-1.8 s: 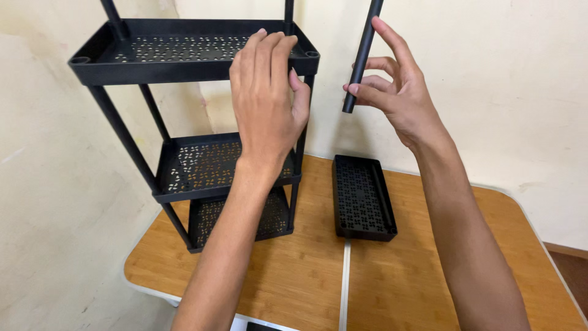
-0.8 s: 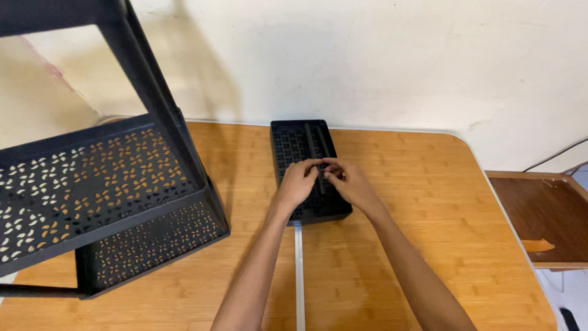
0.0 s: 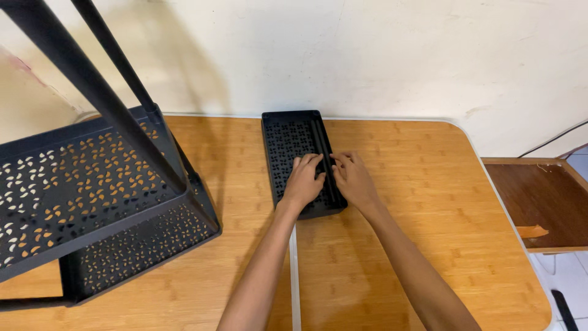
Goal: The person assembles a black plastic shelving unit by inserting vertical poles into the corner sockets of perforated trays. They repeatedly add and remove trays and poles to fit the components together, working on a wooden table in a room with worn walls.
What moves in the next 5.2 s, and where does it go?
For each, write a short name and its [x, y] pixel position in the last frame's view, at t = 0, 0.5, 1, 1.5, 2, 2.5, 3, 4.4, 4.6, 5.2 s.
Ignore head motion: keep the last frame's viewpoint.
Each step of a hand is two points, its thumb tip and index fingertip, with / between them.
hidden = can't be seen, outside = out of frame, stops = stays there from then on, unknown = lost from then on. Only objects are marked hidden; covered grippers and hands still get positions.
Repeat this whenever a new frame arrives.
black plastic pole: [323, 161] [263, 217] stops
black plastic shelving unit: [87, 184] [87, 184] [87, 184] [63, 156] [96, 141] [129, 145] [135, 131] [96, 133] [98, 124] [97, 131]
left hand: [324, 174]/[321, 154] [290, 150]/[295, 129] unknown
right hand: [334, 165]/[333, 156] [308, 135]/[304, 111] unknown

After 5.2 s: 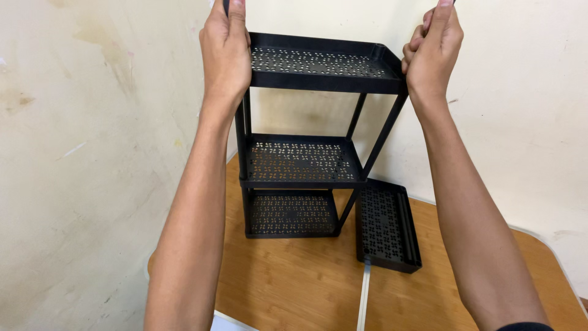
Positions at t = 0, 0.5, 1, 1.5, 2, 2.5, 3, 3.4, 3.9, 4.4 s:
black plastic pole: [227, 6] outside outside outside [238, 1] outside outside outside [237, 6] [235, 9]
left hand: outside/[249, 9] outside/[252, 27] [238, 9]/[261, 11] [244, 45]/[243, 28] [244, 52]/[241, 32] [244, 48]/[241, 24] [244, 48]/[240, 19] [246, 51]/[239, 20] [244, 54]/[236, 31] [244, 53]/[237, 32]
right hand: [449, 6]/[425, 31] [426, 3]/[412, 36] [418, 27]/[389, 50] [416, 30]/[388, 46] [413, 38]/[396, 50] [407, 49]/[392, 58] [408, 50]/[393, 57] [409, 51]/[394, 57] [409, 53]/[394, 59] [406, 54]/[420, 28]

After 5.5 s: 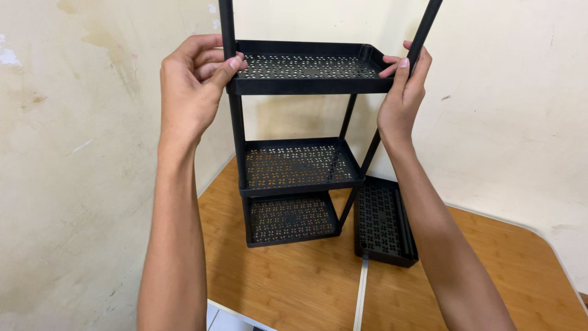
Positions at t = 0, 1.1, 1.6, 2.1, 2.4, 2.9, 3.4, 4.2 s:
black plastic pole: [227, 22] [230, 25] [231, 30] [240, 30] [237, 33] [286, 46] [421, 95] [405, 187]
left hand: [232, 60]/[228, 38] [237, 67]/[229, 46] [239, 65]/[234, 42] [244, 66]/[234, 49] [244, 60]/[232, 46] [293, 75]/[286, 58] [396, 150]/[399, 115] [406, 205]/[404, 189]
right hand: [407, 59]/[404, 41] [405, 63]/[403, 46] [406, 63]/[403, 46] [406, 63]/[403, 45] [404, 64]/[401, 47] [389, 72]/[401, 47] [447, 104]/[427, 89] [408, 202]/[404, 192]

